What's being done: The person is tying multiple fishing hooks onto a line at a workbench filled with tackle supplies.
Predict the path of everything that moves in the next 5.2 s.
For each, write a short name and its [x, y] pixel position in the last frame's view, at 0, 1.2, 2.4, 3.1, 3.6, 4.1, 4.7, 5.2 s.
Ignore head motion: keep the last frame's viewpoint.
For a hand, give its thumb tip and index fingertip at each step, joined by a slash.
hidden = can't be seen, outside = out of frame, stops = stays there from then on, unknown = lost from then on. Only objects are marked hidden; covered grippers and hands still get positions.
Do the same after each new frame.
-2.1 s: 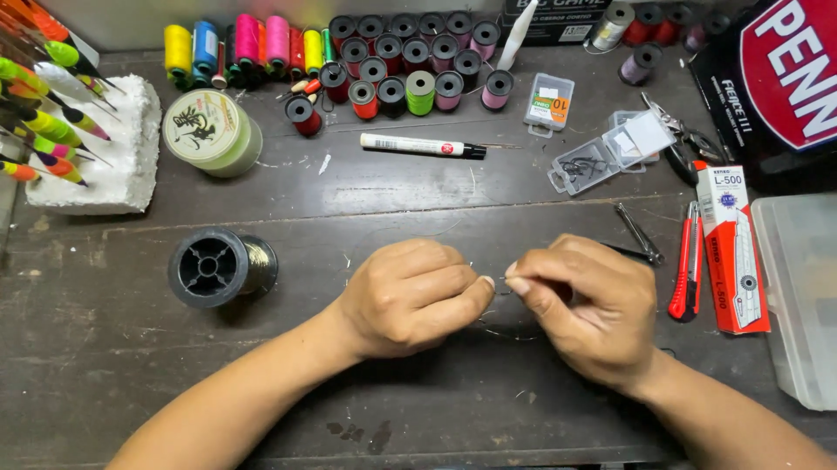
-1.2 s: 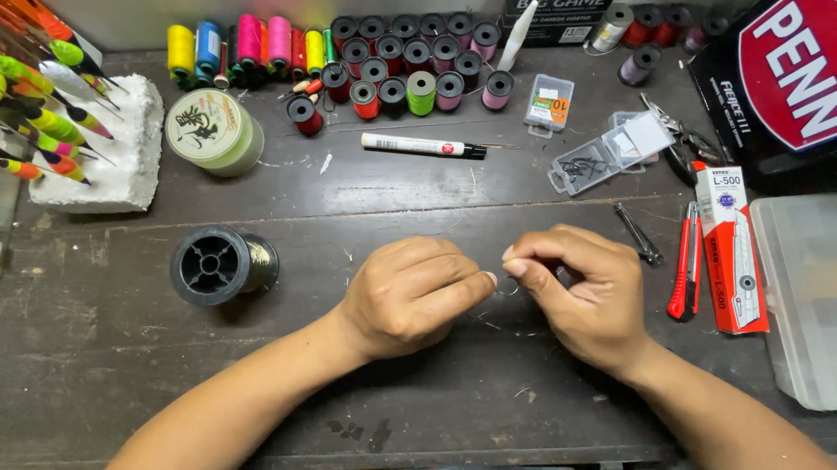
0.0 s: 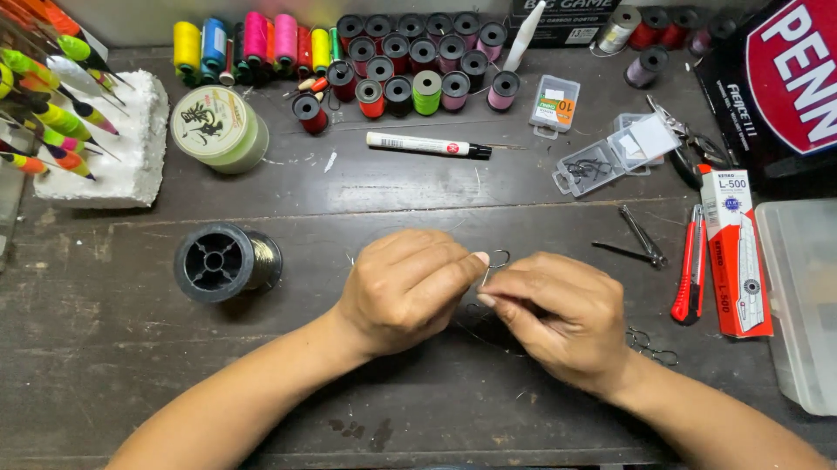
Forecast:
small metal fishing hook: [500, 258] [510, 277] [513, 269] [501, 256] [499, 251] [502, 252] [488, 240] [485, 237]
thin clear fishing line: [485, 279] [507, 284] [505, 277] [500, 264] [517, 256] [540, 253] [532, 242] [495, 243]
left hand: [472, 267]/[480, 260] [472, 275]/[493, 280] [492, 274]/[502, 277] [484, 264]/[489, 267] [483, 260]/[486, 264] [485, 260]/[483, 265] [469, 253]/[468, 257] [467, 256]/[470, 251]
right hand: [488, 294]/[485, 295] [505, 254]/[507, 260] [494, 259]/[490, 258] [509, 259]/[513, 255] [553, 243]/[548, 237] [645, 193]/[643, 202] [724, 166]/[734, 169] [546, 222]/[541, 225]

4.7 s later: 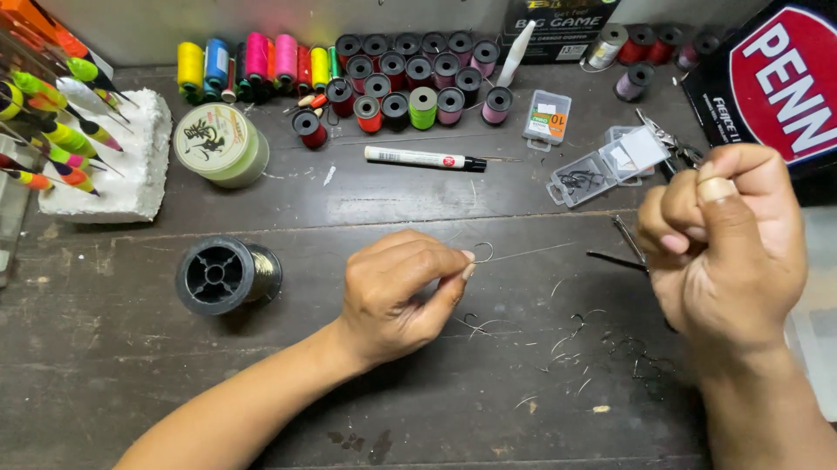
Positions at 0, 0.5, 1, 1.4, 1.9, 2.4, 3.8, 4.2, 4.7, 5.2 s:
small metal fishing hook: [483, 252] [480, 249] [501, 273] [498, 275] [498, 282] [499, 286] stops
thin clear fishing line: [526, 253] [489, 255] [526, 268] [492, 278] [492, 286] [491, 290] stops
left hand: [465, 265]/[464, 269] [463, 268]/[465, 263] [477, 276]/[481, 280] [483, 282]/[493, 274] [485, 288]/[496, 281] [482, 287]/[490, 285] [472, 284]/[485, 280] [470, 286]/[486, 285] stops
right hand: [708, 179]/[718, 182] [540, 233]/[535, 236] [513, 272]/[504, 257] [510, 265]/[508, 271] [515, 275]/[517, 277] [514, 283]/[516, 285] [503, 287]/[496, 292] [500, 294]/[500, 297] stops

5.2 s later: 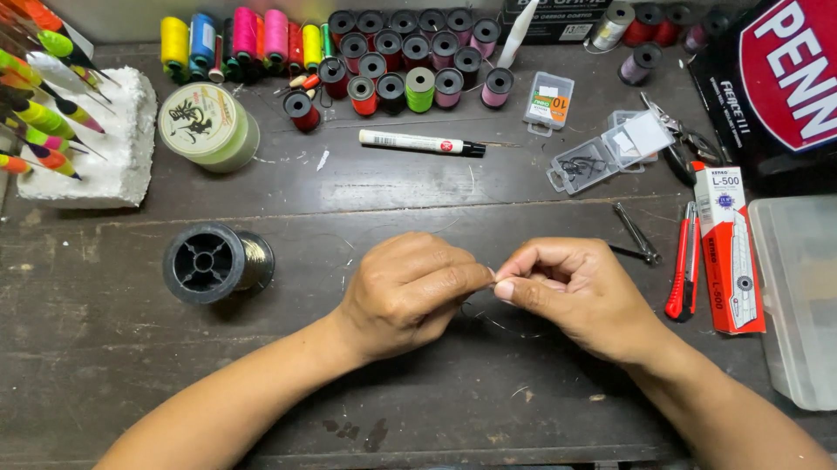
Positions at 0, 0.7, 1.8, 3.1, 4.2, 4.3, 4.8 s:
small metal fishing hook: [494, 282] [492, 267] [490, 263] [484, 270] [496, 255] [495, 256] [486, 272]
thin clear fishing line: [490, 285] [483, 264] [479, 258] [471, 266] [489, 255] [489, 256] [481, 276]
left hand: [467, 274]/[488, 279] [487, 264]/[473, 253] [465, 246]/[467, 256] [466, 245]/[416, 276] [476, 257]/[474, 255] [474, 257]/[473, 261] [473, 274]/[485, 247]
right hand: [497, 289]/[502, 290] [499, 271]/[505, 282] [495, 269]/[506, 283] [493, 266]/[496, 272] [506, 259]/[506, 252] [505, 258]/[504, 252] [495, 280]/[491, 279]

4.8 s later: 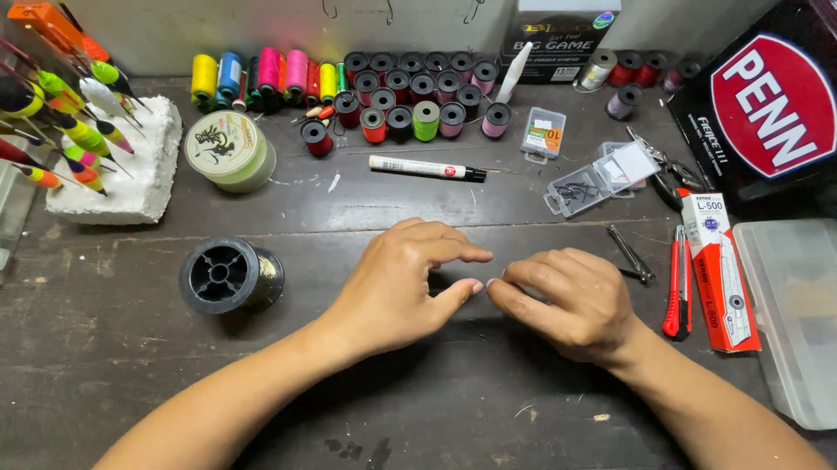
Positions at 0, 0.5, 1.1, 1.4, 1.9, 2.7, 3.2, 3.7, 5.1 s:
small metal fishing hook: [489, 282] [494, 293] [488, 266] [494, 280] [488, 277] [492, 280] [488, 278] [489, 282] [500, 304]
thin clear fishing line: [484, 286] [464, 318] [494, 284] [494, 296] [492, 295] [496, 291] [491, 291] [493, 291] [505, 328]
left hand: [476, 285]/[487, 259] [487, 299]/[501, 285] [481, 266]/[486, 256] [487, 277]/[488, 270] [484, 274]/[487, 268] [485, 275]/[482, 277] [485, 275]/[478, 274] [486, 275]/[485, 269] [494, 295]/[499, 300]
right hand: [498, 288]/[494, 290] [513, 291]/[508, 298] [510, 295]/[503, 295] [503, 310]/[497, 308] [502, 303]/[503, 305] [505, 299]/[499, 299] [502, 304]/[496, 301] [502, 292]/[501, 292] [544, 273]/[546, 272]

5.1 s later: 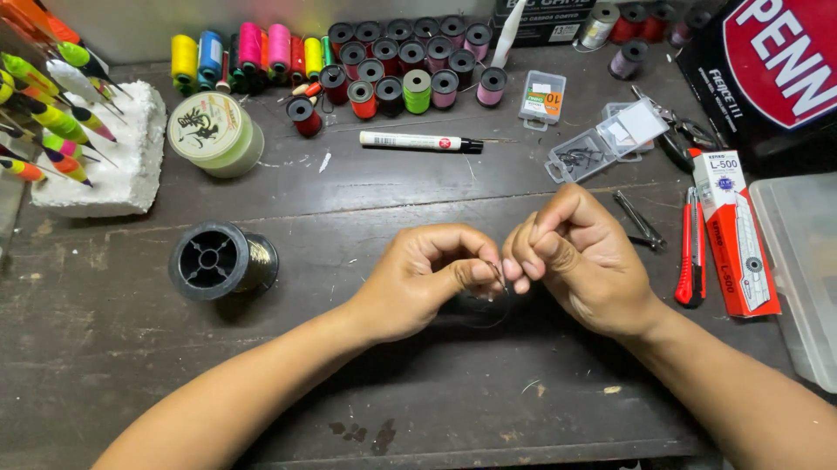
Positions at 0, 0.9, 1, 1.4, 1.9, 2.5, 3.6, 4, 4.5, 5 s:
small metal fishing hook: [498, 275] [478, 240] [478, 243] [487, 258] [494, 262] [496, 264] [496, 269] [493, 264] [464, 227] [463, 227]
metal nail clipper: [638, 225] [580, 234] [594, 216] [534, 229] [530, 236] [528, 236] [529, 239] [540, 216] [594, 216] [597, 225]
thin clear fishing line: [504, 300] [483, 227] [484, 235] [508, 275] [512, 277] [500, 285] [502, 280] [511, 279] [504, 272] [468, 246]
left hand: [491, 267]/[497, 272] [470, 231]/[471, 226] [470, 234]/[473, 230] [478, 247]/[484, 245] [485, 255]/[487, 251] [485, 256]/[487, 254] [486, 259]/[492, 258] [483, 256]/[487, 256] [455, 217]/[457, 211] [455, 216]/[455, 211]
right hand: [542, 239]/[546, 239] [598, 244]/[595, 219] [591, 238]/[581, 195] [557, 262]/[560, 188] [556, 264]/[558, 194] [559, 266]/[558, 195] [553, 244]/[555, 198] [560, 217]/[565, 175] [603, 232]/[600, 184] [585, 230]/[591, 182]

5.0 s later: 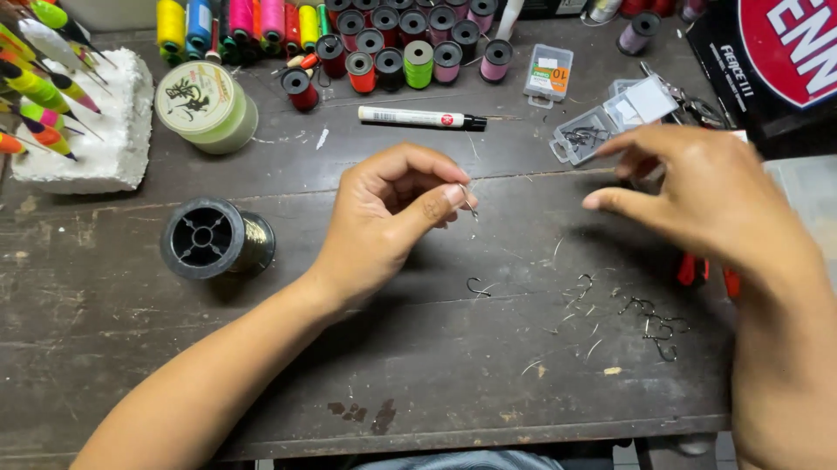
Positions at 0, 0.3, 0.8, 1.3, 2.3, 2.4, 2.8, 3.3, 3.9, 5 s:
small metal fishing hook: [469, 202] [518, 229] [509, 227] hidden hidden hidden hidden hidden hidden hidden
small metal fishing hook: [476, 287] [457, 277] [422, 259] [384, 239] hidden hidden hidden hidden hidden hidden
thin clear fishing line: [475, 222] [492, 228] [518, 237] [504, 255] [398, 301] [428, 192] [360, 169] [276, 135] [261, 203] [437, 241]
left hand: [462, 191]/[462, 185] [511, 228]/[523, 222] [491, 218]/[514, 218] [367, 157]/[354, 138] [304, 318]/[304, 338] [354, 226]/[360, 244] [329, 103]/[332, 118] [203, 39]/[210, 52] [231, 168]/[242, 183] [436, 263]/[381, 96]
right hand: [591, 209]/[599, 159] [506, 336]/[501, 247] [550, 251]/[535, 279] [534, 211]/[533, 233] [649, 199]/[659, 220] [644, 208]/[661, 244] [708, 265]/[722, 289] [605, 296]/[622, 305] [587, 235]/[574, 190] [438, 210]/[443, 220]

